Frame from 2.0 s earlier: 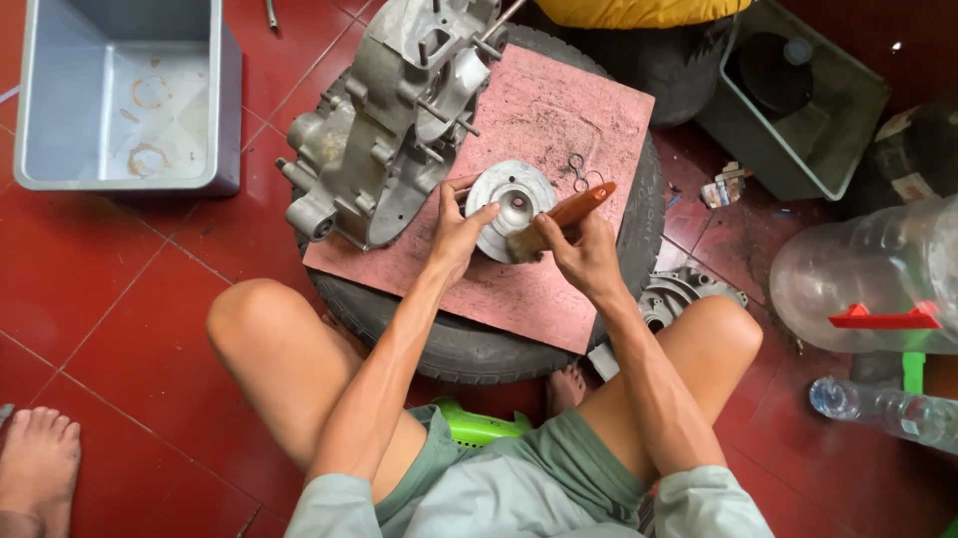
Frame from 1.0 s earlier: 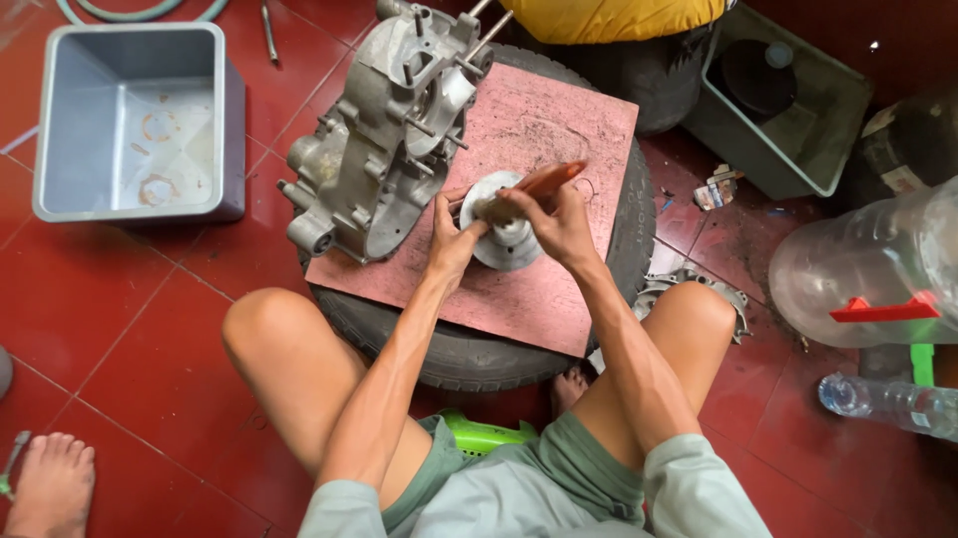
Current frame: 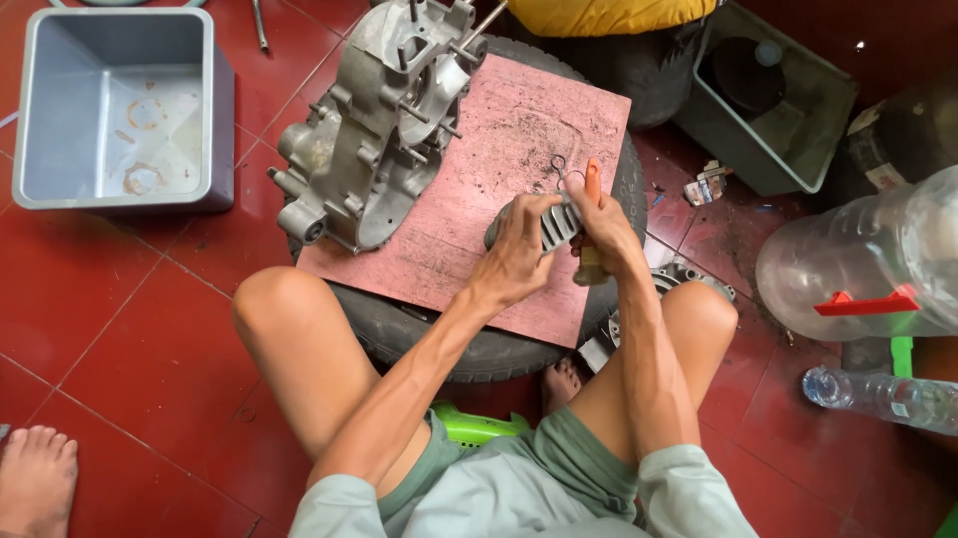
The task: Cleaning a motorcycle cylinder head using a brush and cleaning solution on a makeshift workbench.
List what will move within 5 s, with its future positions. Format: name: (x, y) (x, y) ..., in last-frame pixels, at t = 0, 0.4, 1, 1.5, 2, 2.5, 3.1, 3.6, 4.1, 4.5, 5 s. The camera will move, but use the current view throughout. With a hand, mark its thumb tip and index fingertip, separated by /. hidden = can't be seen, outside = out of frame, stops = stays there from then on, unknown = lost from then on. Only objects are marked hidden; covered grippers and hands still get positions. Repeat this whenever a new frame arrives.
round finned cylinder head: (545, 227) (549, 205) (517, 207) (517, 201) (531, 207) (519, 208) (516, 212) (539, 222) (543, 237) (537, 232) (526, 215)
orange-handled paintbrush: (593, 218) (609, 208) (616, 191) (574, 222) (670, 204) (597, 216) (598, 214) (626, 175) (613, 177) (613, 168) (577, 191)
left hand: (548, 245)/(564, 195) (555, 238)/(555, 204) (486, 177)/(487, 180) (517, 182)/(493, 168) (528, 179)/(513, 169) (527, 196)/(506, 162) (537, 207)/(511, 166) (524, 190)/(516, 181) (576, 242)/(536, 198) (561, 217)/(525, 194) (556, 208)/(508, 174)
right hand: (571, 182)/(571, 208) (581, 183)/(585, 166) (613, 173)/(589, 160) (544, 206)/(553, 221) (690, 182)/(653, 200) (567, 211)/(568, 207) (576, 201)/(574, 201) (591, 170)/(577, 171) (591, 178)/(568, 182) (589, 173)/(572, 177) (542, 199)/(554, 209)

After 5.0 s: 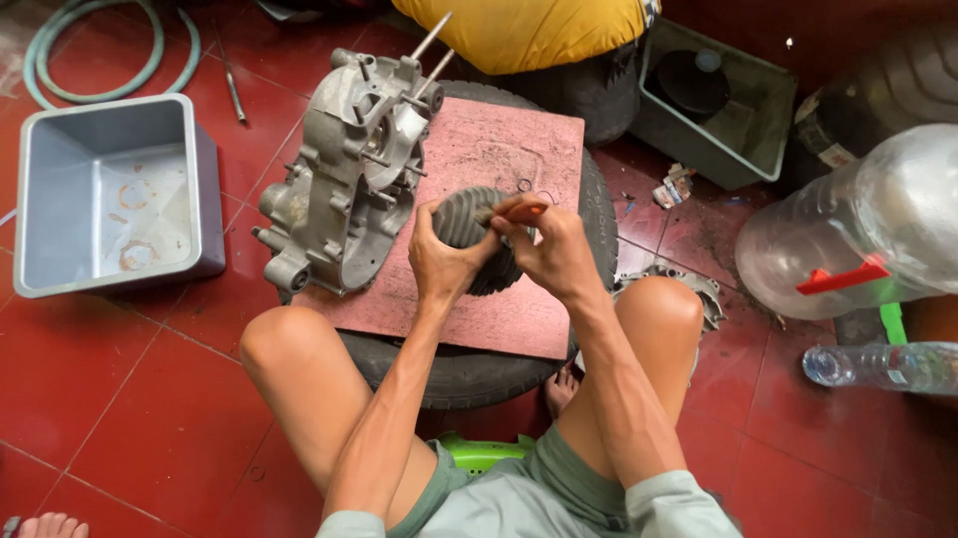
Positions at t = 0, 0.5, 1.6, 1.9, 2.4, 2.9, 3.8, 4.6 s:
round finned cylinder head: (479, 239) (471, 228) (469, 220) (463, 212) (477, 228) (476, 230) (481, 238) (478, 229)
left hand: (505, 229)/(457, 204) (498, 226)/(443, 196) (496, 224)/(438, 196) (484, 209)/(422, 187) (497, 220)/(445, 200) (497, 220)/(448, 197) (508, 239)/(455, 206) (501, 223)/(447, 197)
right hand: (487, 223)/(498, 230) (497, 204)/(501, 211) (500, 219)/(505, 224) (506, 217)/(507, 214) (498, 211)/(499, 211) (506, 205)/(510, 201) (498, 218)/(510, 215) (505, 214)/(508, 223)

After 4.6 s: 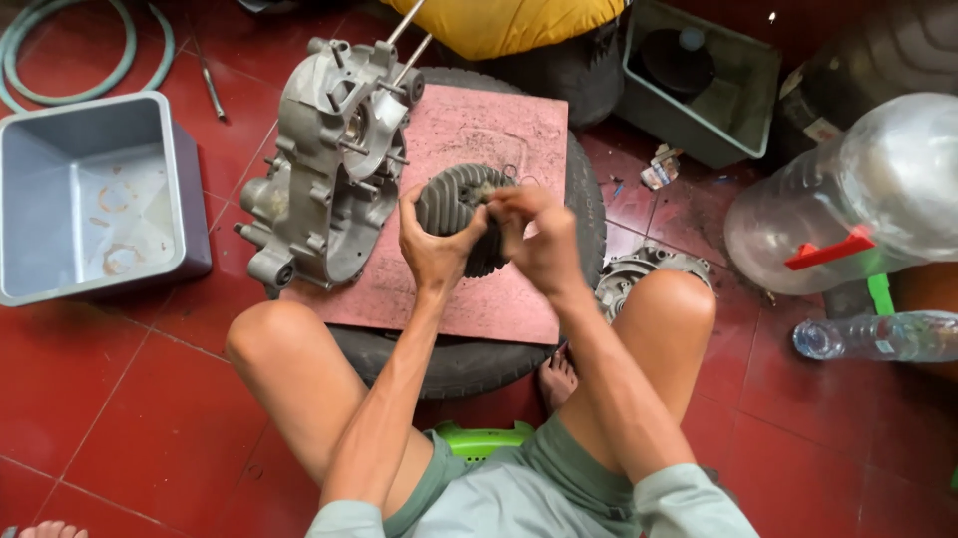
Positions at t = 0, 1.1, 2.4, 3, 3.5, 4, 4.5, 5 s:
round finned cylinder head: (465, 218) (448, 209) (465, 221) (455, 220) (458, 219) (487, 223) (481, 225) (476, 214)
orange-handled paintbrush: (509, 200) (511, 189) (504, 190) (508, 191) (503, 198) (535, 166) (516, 175) (548, 202)
left hand: (489, 211)/(433, 187) (454, 188)/(408, 189) (493, 221)/(434, 192) (476, 205)/(420, 188) (473, 203)/(424, 188) (512, 226)/(465, 189) (516, 233)/(459, 184) (504, 219)/(444, 182)
right hand: (490, 201)/(493, 211) (487, 190)/(487, 189) (477, 197)/(484, 199) (491, 196)/(495, 195) (484, 210)/(491, 210) (509, 171)/(512, 168) (495, 182)/(494, 183) (519, 181)/(517, 178)

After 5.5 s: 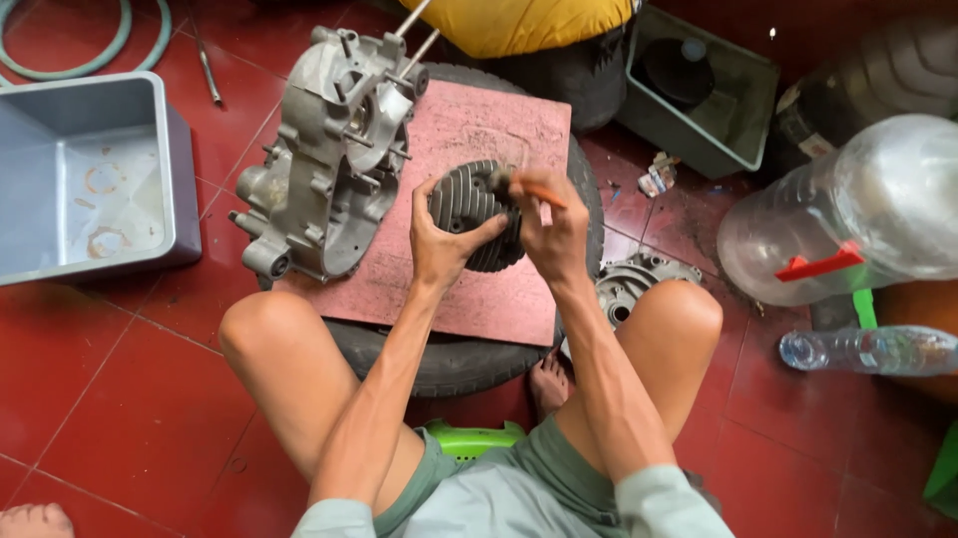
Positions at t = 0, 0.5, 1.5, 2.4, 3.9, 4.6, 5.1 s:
round finned cylinder head: (479, 215) (474, 207) (481, 218) (465, 210) (480, 144) (473, 138) (462, 130)
orange-handled paintbrush: (531, 190) (539, 192) (578, 168) (525, 185) (521, 110) (546, 127) (819, 399)
left hand: (515, 225)/(451, 180) (499, 208)/(439, 178) (513, 226)/(455, 176) (498, 210)/(437, 181) (496, 116)/(458, 110) (509, 132)/(484, 106) (801, 306)/(824, 304)
right hand: (513, 181)/(514, 184) (521, 193)/(521, 189) (551, 172)/(557, 172) (495, 200)/(518, 178) (502, 108)/(520, 112) (535, 122)/(539, 122) (809, 368)/(790, 347)

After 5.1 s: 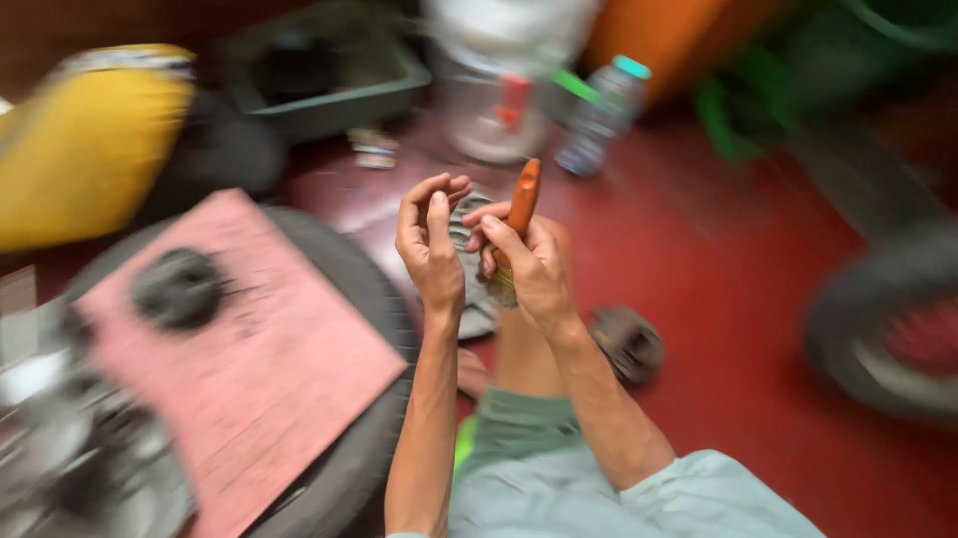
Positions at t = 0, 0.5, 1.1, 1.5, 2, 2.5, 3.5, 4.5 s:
orange-handled paintbrush: (516, 227) (650, 296) (648, 317) (641, 327) (619, 291) (421, 281) (282, 389) (175, 375)
dark iron cylinder barrel: (626, 347) (626, 347) (628, 315) (631, 324) (601, 300) (371, 308) (250, 445) (223, 468)
left hand: (437, 196)/(446, 178) (612, 279)/(604, 276) (600, 315)/(592, 303) (617, 317)/(603, 301) (591, 289)/(541, 278) (366, 312)/(279, 302) (265, 429)/(224, 454) (197, 476)/(197, 473)
right hand: (487, 221)/(472, 217) (633, 289)/(631, 288) (644, 324)/(650, 308) (636, 334)/(640, 324) (617, 304)/(608, 299) (418, 305)/(370, 266) (294, 409)/(264, 396) (137, 384)/(174, 381)

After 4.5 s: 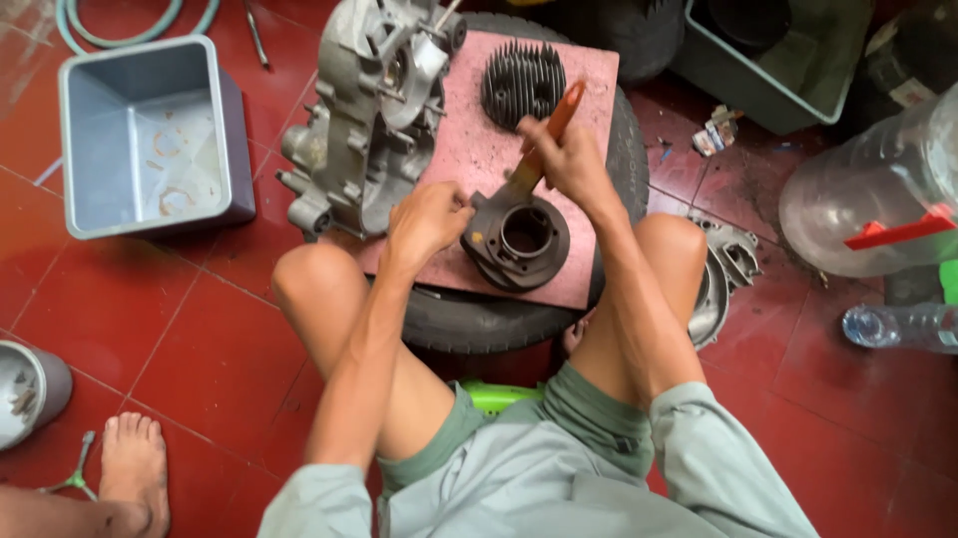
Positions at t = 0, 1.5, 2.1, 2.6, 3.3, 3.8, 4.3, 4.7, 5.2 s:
orange-handled paintbrush: (540, 146) (484, 199) (488, 171) (489, 166) (478, 206) (476, 217) (477, 208) (480, 197) (485, 204)
dark iron cylinder barrel: (519, 241) (491, 242) (499, 240) (498, 242) (490, 247) stops
left hand: (464, 214)/(460, 211) (445, 217)/(445, 217) (451, 217)/(450, 200) (450, 214)/(455, 207) (448, 190)/(447, 189) (453, 192)/(459, 204) (456, 187)/(463, 205) (456, 183)/(464, 204) (454, 179)/(461, 202)
right hand: (525, 125)/(530, 148) (452, 196)/(473, 209) (472, 191)/(480, 178) (463, 174)/(471, 169) (452, 232)/(457, 232) (464, 240)/(473, 228) (466, 231)/(477, 226) (470, 221)/(477, 212) (466, 225)/(479, 221)

